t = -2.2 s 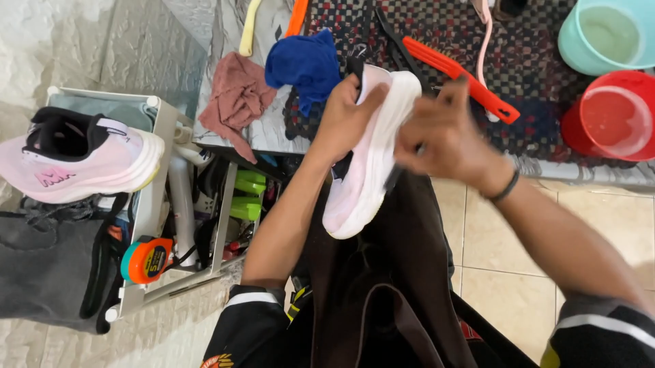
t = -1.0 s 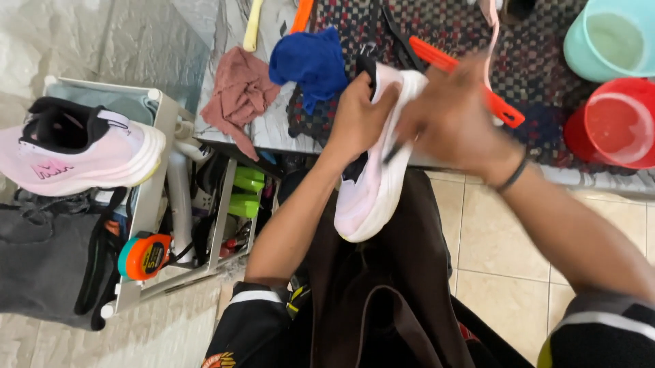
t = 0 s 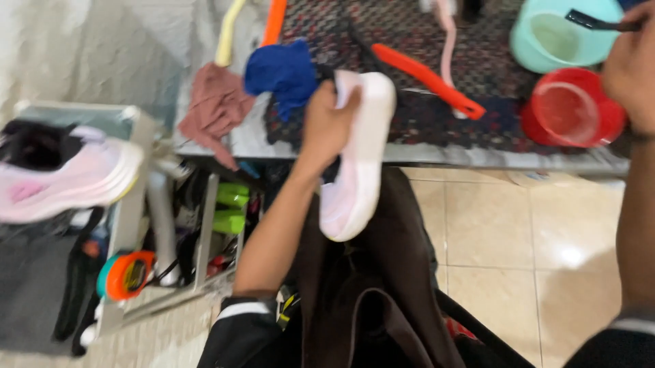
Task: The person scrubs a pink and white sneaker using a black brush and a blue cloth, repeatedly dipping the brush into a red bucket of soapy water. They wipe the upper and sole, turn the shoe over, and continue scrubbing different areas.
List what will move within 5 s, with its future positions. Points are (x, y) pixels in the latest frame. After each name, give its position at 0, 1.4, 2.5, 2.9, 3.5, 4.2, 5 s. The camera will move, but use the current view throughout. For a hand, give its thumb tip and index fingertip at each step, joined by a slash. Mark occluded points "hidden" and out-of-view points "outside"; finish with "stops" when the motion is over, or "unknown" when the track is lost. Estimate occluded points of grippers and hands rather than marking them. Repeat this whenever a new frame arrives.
pink and white sneaker: (356, 153) (356, 139) (357, 139) (357, 140) stops
black brush: hidden (408, 126) (400, 123) (400, 153) (404, 124) (428, 142) (625, 129)
left hand: (357, 88)/(349, 98) (357, 74)/(348, 89) (355, 76)/(352, 84) (358, 78)/(358, 78) (360, 79)/(352, 94) (357, 83)/(353, 81) (364, 80)/(355, 88)

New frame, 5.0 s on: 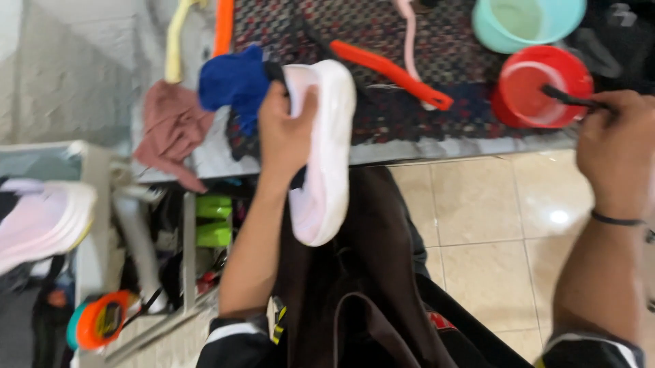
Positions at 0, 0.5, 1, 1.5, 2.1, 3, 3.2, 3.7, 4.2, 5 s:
pink and white sneaker: (320, 150) (322, 149) (323, 144) (330, 146) (332, 143) (332, 148) (332, 145) (331, 144) (331, 146) (315, 147)
black brush: (588, 103) (589, 96) (388, 135) (362, 162) (369, 145) (359, 160) (363, 131) (366, 139) (357, 161) (364, 175)
left hand: (313, 89)/(306, 98) (311, 80)/(308, 86) (313, 72)/(303, 93) (321, 77)/(312, 94) (323, 76)/(316, 89) (328, 78)/(316, 91) (327, 78)/(315, 93) (325, 77)/(317, 90) (323, 78)/(315, 92) (297, 78)/(297, 90)
right hand: (603, 116)/(591, 103) (608, 105)/(591, 91) (378, 115)/(401, 130) (351, 130)/(372, 145) (362, 131)/(373, 152) (355, 121)/(371, 140) (356, 109)/(375, 127) (359, 122)/(374, 134) (344, 139)/(366, 151) (358, 145)/(375, 161)

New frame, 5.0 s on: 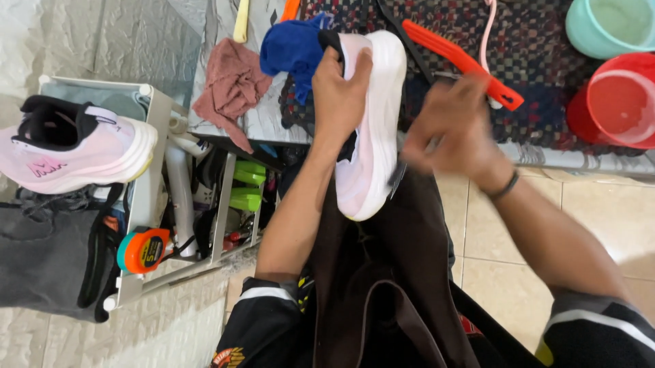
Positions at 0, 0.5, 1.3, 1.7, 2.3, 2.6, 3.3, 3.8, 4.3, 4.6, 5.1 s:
black brush: (414, 160) (407, 162) (418, 140) (531, 96) outside outside (439, 127) (428, 130) (425, 138) (430, 136) (411, 149)
left hand: (366, 49)/(363, 63) (367, 50)/(363, 61) (366, 51)/(355, 70) (367, 48)/(362, 59) (357, 46)/(359, 52) (361, 44)/(364, 46) (358, 46)/(359, 58) (347, 48)/(352, 52) (349, 48)/(353, 51) stops
right hand: (414, 128)/(429, 148) (405, 127)/(424, 147) (397, 135)/(402, 132) unknown

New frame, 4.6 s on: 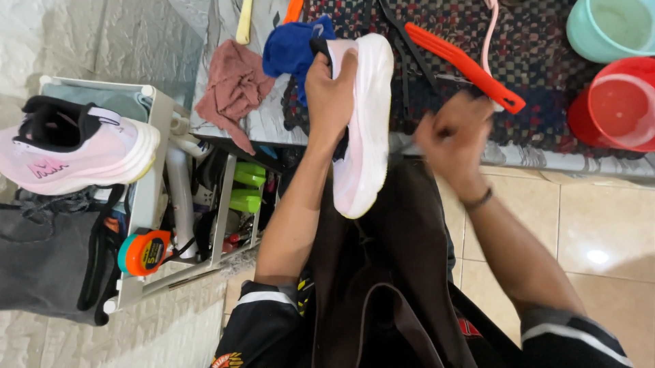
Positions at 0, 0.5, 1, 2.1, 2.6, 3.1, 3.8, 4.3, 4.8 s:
pink and white sneaker: (361, 124) (363, 122) (365, 127) (235, 129) (250, 101) (310, 120) (311, 142) (317, 166) (321, 153)
black brush: (430, 139) (412, 152) (441, 118) (463, 77) stops
blue cloth: (293, 50) (293, 50) (293, 50) (295, 54) (337, 158) (375, 82) (343, 59) (328, 83) (328, 83)
left hand: (349, 52)/(353, 54) (353, 51)/(355, 51) (354, 53)/(355, 57) (197, 104)/(184, 93) (245, 79)/(207, 52) (312, 100)/(285, 76) (287, 122)/(272, 90) (281, 140)/(283, 105) (283, 106)/(284, 89)
right hand: (426, 119)/(439, 142) (432, 113)/(438, 135) (450, 91)/(460, 113) (307, 72)/(325, 40) (337, 159)/(341, 127) (350, 94)/(381, 78) (323, 50)/(338, 21) (364, 59)/(358, 43) (471, 59)/(472, 51)

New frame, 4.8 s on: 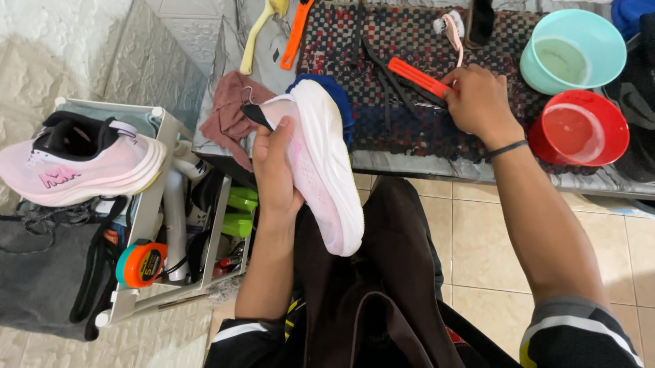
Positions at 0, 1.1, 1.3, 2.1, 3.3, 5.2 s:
pink and white sneaker: (317, 164) (342, 162) (341, 164) (370, 180) (372, 192) (360, 176)
long red-orange scrub brush: (440, 89) (592, 73) (633, 78) (587, 90) (455, 124) (470, 67)
left hand: (286, 120)/(286, 108) (321, 120)/(318, 113) (323, 121)/(320, 116) (367, 132)/(366, 122) (375, 130)/(378, 122) (361, 134)/(359, 126)
right hand: (444, 89)/(446, 83) (592, 70)/(600, 67) (634, 82)/(644, 81) (615, 86)/(607, 80) (440, 108)/(448, 118) (460, 77)/(479, 89)

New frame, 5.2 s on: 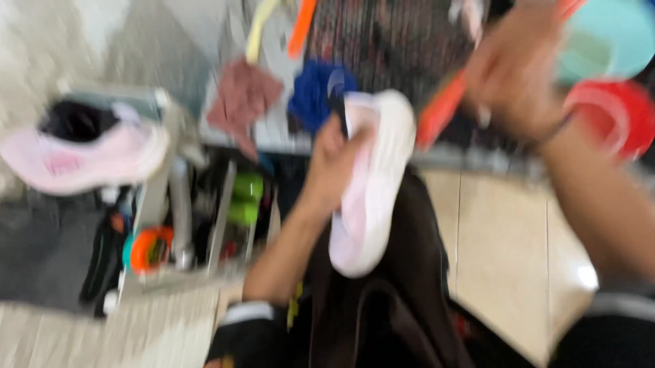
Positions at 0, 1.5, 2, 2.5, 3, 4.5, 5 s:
pink and white sneaker: (368, 180) (270, 131) (249, 115) (216, 120) (194, 127) (249, 115) (236, 114)
blue cloth: (319, 92) (324, 152) (327, 162) (324, 163) (346, 161) (327, 139) (329, 151)
long red-orange scrub brush: (486, 72) (448, 87) stops
left hand: (371, 137)/(369, 129) (247, 105)/(229, 83) (237, 109)/(220, 87) (182, 111)/(167, 97) (155, 123)/(134, 110) (223, 111)/(206, 100) (201, 112)/(196, 103)
right hand: (474, 82)/(494, 94) (334, 175)/(323, 169) (331, 177)/(322, 175) (332, 166)/(336, 169) (337, 142)/(336, 135) (329, 149)/(321, 132) (329, 158)/(321, 129)

